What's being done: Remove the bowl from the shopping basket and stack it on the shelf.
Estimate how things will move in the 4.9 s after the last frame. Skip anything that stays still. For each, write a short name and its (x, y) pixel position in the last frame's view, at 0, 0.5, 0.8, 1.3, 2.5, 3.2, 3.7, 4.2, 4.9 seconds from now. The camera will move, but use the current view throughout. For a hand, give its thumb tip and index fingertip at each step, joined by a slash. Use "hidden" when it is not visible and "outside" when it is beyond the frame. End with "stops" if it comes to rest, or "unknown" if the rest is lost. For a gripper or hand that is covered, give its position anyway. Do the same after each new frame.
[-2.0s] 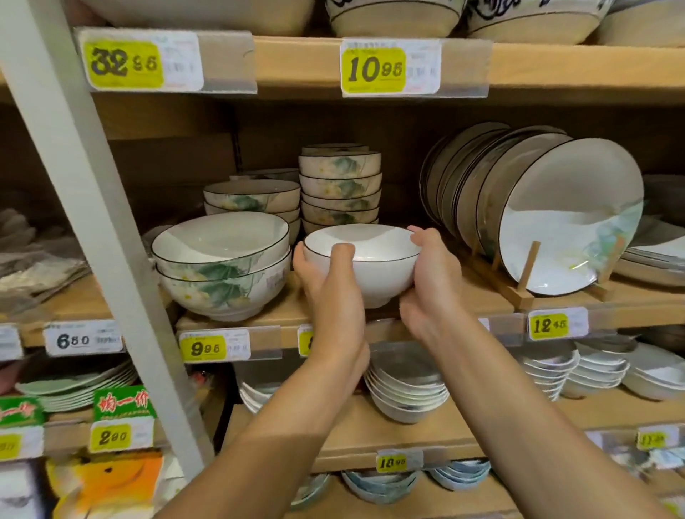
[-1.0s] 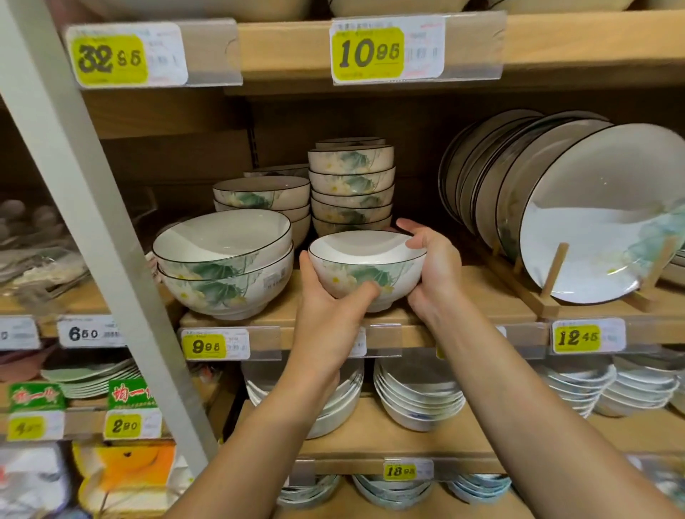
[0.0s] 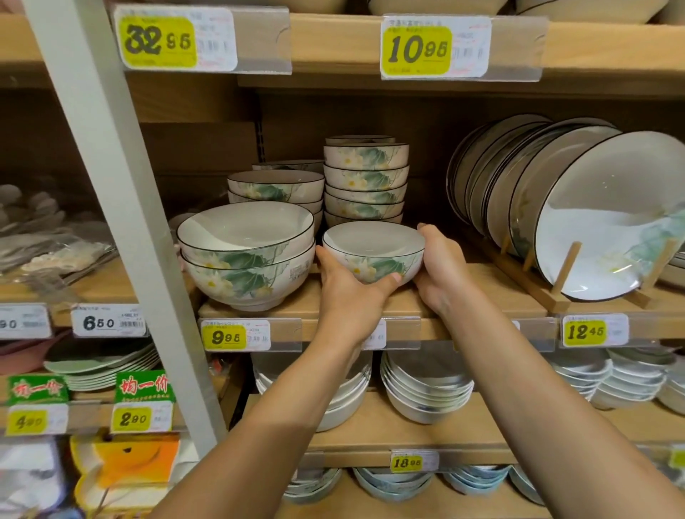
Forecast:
left hand: (402, 274)/(332, 233) (366, 340)/(347, 286) (304, 396)/(313, 367) outside outside outside outside outside outside/(7, 496)
right hand: (414, 228)/(402, 232) (449, 263)/(439, 255) (446, 331)/(418, 319) outside outside outside outside outside outside

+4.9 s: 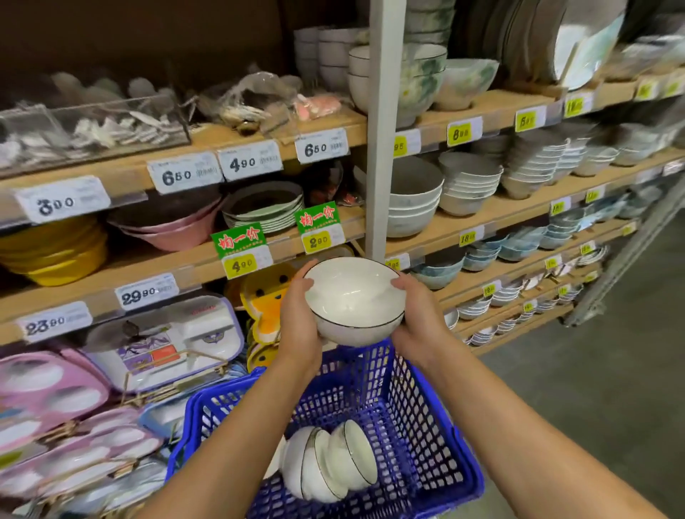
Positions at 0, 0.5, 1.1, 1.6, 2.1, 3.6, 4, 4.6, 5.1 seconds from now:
white bowl with green lotus pattern: (354, 301) (428, 257) outside outside (671, 88) outside outside (499, 28) (481, 45)
left hand: (310, 279)/(320, 260) (366, 221)/(397, 212) (622, 182)/(667, 172) outside (608, 65)/(630, 62) outside outside (521, 27)/(443, 47) (498, 53)/(437, 65)
right hand: (390, 285)/(376, 273) (479, 227)/(448, 220) outside outside (683, 74)/(653, 73) outside outside (492, 24)/(489, 25) (482, 37)/(463, 47)

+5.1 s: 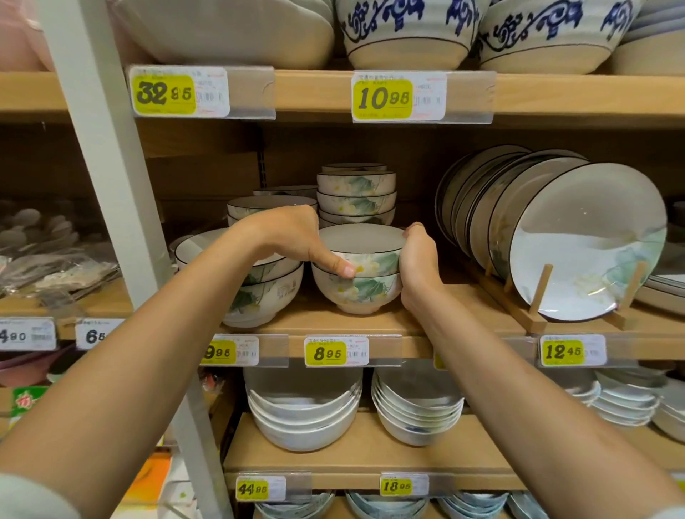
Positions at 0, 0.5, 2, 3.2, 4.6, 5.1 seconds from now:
white bowl with green lotus pattern: (362, 251) (361, 252) (347, 253) stops
left hand: (362, 271)/(322, 259) (356, 279)/(333, 255) outside outside outside outside
right hand: (408, 231)/(391, 237) (406, 233)/(390, 237) outside outside outside outside

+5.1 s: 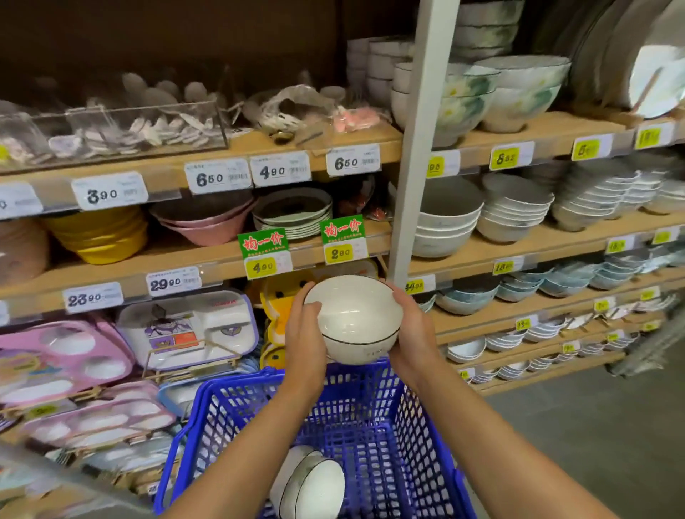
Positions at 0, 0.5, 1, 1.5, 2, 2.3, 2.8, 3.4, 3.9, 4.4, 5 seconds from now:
white bowl with green lotus pattern: (353, 318) (491, 273) (643, 243) (677, 188) (609, 116) (584, 96) (560, 85) (560, 60) (517, 37) (482, 60) (467, 80)
left hand: (315, 303)/(320, 279) (456, 236)/(477, 218) (646, 192)/(656, 179) outside (672, 63)/(637, 48) (630, 50)/(628, 30) (612, 29)/(642, 27) outside outside (569, 22)/(528, 18) (540, 60)/(506, 42)
right hand: (391, 291)/(373, 283) (571, 236)/(542, 225) outside outside outside outside/(654, 31) (661, 4)/(606, 22) outside outside (586, 23)/(571, 5) (567, 54)/(550, 29)

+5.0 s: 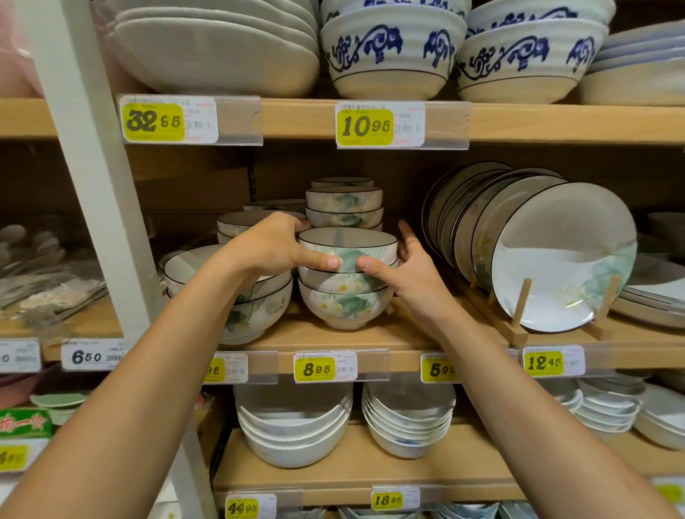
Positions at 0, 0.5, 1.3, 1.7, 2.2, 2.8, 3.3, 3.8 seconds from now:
left hand: (341, 263)/(325, 235) (339, 261)/(310, 210) outside unknown
right hand: (353, 266)/(397, 221) (370, 264)/(418, 223) outside outside outside outside outside outside

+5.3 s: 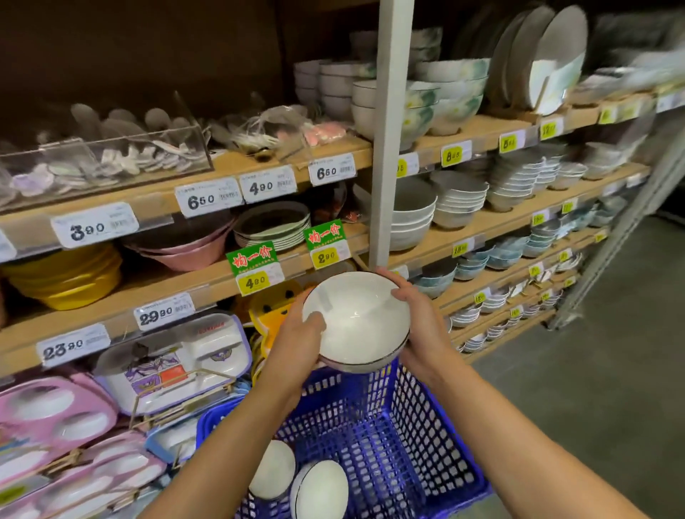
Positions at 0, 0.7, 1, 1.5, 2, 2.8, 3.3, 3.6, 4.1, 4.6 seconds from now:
white bowl with green lotus pattern: (356, 321) (580, 249) outside outside (587, 99) (531, 75) (551, 65) (563, 50) (531, 16) (484, 23)
left hand: (316, 317)/(323, 286) (536, 213)/(558, 207) (657, 170)/(666, 162) (643, 111)/outside (560, 71)/(581, 63) (528, 56)/(513, 56) (577, 27)/(538, 37) (627, 27)/(538, 28) outside (499, 23)/(453, 18)
right hand: (390, 296)/(372, 273) (625, 216)/(595, 200) outside outside (614, 58)/(590, 63) (557, 24)/(527, 41) (563, 35)/(540, 33) (592, 13)/(556, 24) (560, 16)/(526, 9) (510, 27)/(495, 8)

